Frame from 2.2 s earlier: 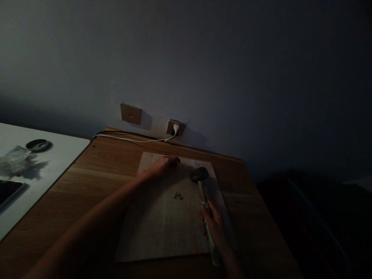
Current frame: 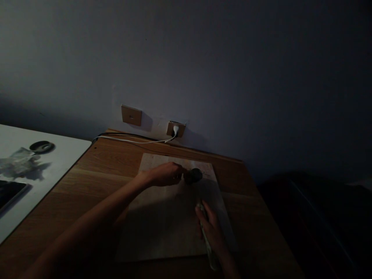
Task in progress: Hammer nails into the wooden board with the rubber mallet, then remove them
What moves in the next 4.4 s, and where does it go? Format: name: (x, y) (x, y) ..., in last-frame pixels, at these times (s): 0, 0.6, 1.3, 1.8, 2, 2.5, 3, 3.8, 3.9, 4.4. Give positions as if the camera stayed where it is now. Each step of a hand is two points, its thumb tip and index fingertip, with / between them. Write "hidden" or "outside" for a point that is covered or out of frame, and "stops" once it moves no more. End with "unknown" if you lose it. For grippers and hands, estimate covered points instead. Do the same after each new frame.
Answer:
rubber mallet: (202, 212) (202, 212) (202, 213) (201, 213) (202, 213) (202, 212) (201, 213) (189, 192) stops
left hand: (177, 181)/(185, 183) (183, 193)/(186, 196) (167, 166)/(170, 168) (168, 166)/(170, 169) (168, 167)/(171, 169) (168, 168)/(173, 167) (168, 168)/(172, 168) (168, 169)/(175, 160) stops
right hand: (195, 206)/(195, 204) (196, 206)/(195, 207) (196, 206)/(194, 204) (196, 206)/(194, 203) (196, 206)/(194, 203) (195, 206)/(194, 204) (194, 206)/(194, 203) (182, 188)/(182, 192) (182, 188)/(182, 193) (184, 189)/(185, 194)

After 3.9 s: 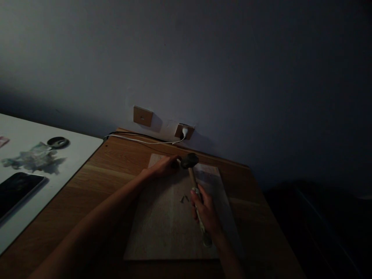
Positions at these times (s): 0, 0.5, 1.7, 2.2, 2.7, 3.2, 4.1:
rubber mallet: (197, 194) (199, 193) (211, 219) (211, 219) (211, 219) (210, 219) (200, 201)
small metal nail: (187, 198) (187, 198) hidden (174, 163) stops
left hand: (175, 170)/(182, 162) (175, 170)/(182, 163) (182, 184)/(183, 187) (169, 166)/(170, 169) (171, 167)/(172, 171) (170, 167)/(173, 168) (169, 168)/(176, 164)
right hand: (190, 190)/(190, 195) (193, 191)/(193, 197) (205, 208)/(204, 205) (206, 208)/(204, 206) (205, 208)/(203, 207) (204, 209)/(203, 207) (195, 195)/(193, 200)

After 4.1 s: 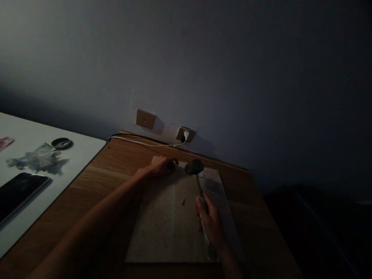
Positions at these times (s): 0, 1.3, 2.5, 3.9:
rubber mallet: (202, 204) (189, 197) (208, 217) (209, 217)
small metal nail: (184, 202) hidden hidden (172, 166)
left hand: (171, 170)/(177, 166) (171, 171)/(179, 162) (179, 206)/(185, 205) (166, 166)/(167, 171)
right hand: (197, 198)/(195, 202) (186, 192)/(183, 195) (206, 209)/(203, 205) (206, 209)/(202, 212)

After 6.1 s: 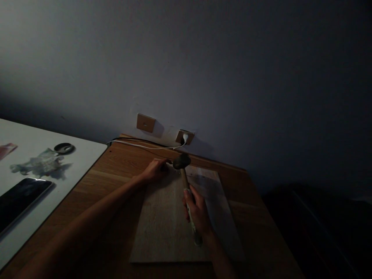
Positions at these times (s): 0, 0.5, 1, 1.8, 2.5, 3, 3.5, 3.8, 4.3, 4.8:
rubber mallet: (188, 194) (210, 230) (199, 217) (195, 216) stops
square wooden board: (185, 209) (185, 209) (185, 209) (199, 210) (241, 216) (239, 215) (199, 211) (186, 209) stops
small metal nail: (169, 167) (177, 173) (187, 182) (187, 182) (187, 182) (187, 182) (187, 182) (187, 182) hidden hidden
left hand: (166, 172)/(171, 165) (168, 174)/(172, 165) (161, 181)/(163, 173) (168, 231)/(174, 216) (211, 222)/(217, 219) (215, 232)/(221, 224) (163, 219)/(171, 216) (154, 199)/(160, 196) (170, 169)/(173, 166) (164, 171)/(168, 171)
right hand: (185, 190)/(182, 197) (210, 217)/(202, 215) (197, 226)/(200, 206) (235, 235)/(228, 222) (281, 243)/(277, 234) (283, 247)/(282, 242) (248, 249)/(246, 237) (239, 233)/(236, 225) (214, 172)/(212, 174) (205, 178)/(208, 182)

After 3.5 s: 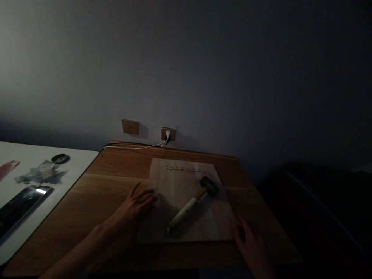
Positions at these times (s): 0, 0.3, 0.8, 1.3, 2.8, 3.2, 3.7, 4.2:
square wooden board: (185, 198) (171, 196) stops
left hand: (149, 206)/(158, 204) (140, 190)/(146, 188) (156, 164)/(158, 161) (152, 167)/(155, 166) (166, 159)/(164, 162) (160, 148)/(161, 151) (163, 168)/(166, 167) (165, 166)/(165, 166)
right hand: (234, 226)/(234, 216) (223, 211)/(222, 206) (197, 161)/(196, 163) (193, 169)/(196, 173) (188, 160)/(187, 159) (192, 148)/(191, 154) (182, 167)/(184, 170) (184, 155)/(184, 159)

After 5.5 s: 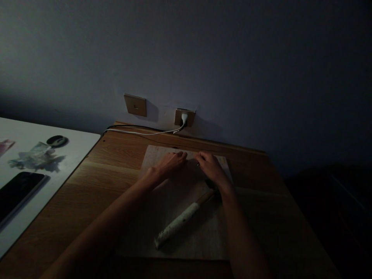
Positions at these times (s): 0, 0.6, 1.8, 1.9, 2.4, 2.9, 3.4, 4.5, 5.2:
square wooden board: (184, 199) (184, 199) (184, 199) (184, 199) (184, 199) (185, 199) (171, 197) (131, 187) (174, 202)
left hand: (183, 161)/(183, 160) (192, 151)/(197, 159) (188, 175)/(190, 180) (188, 176)/(189, 181) (188, 170)/(192, 163) (152, 240)/(158, 238) (124, 240)/(138, 226) (59, 213)/(67, 197) (112, 243)/(122, 222)
right hand: (195, 155)/(198, 163) (197, 156)/(192, 159) (206, 151)/(200, 145) (205, 151)/(199, 145) (220, 150)/(215, 144) (238, 205)/(238, 198) (222, 212)/(223, 200) (175, 210)/(177, 196) (226, 217)/(225, 209)

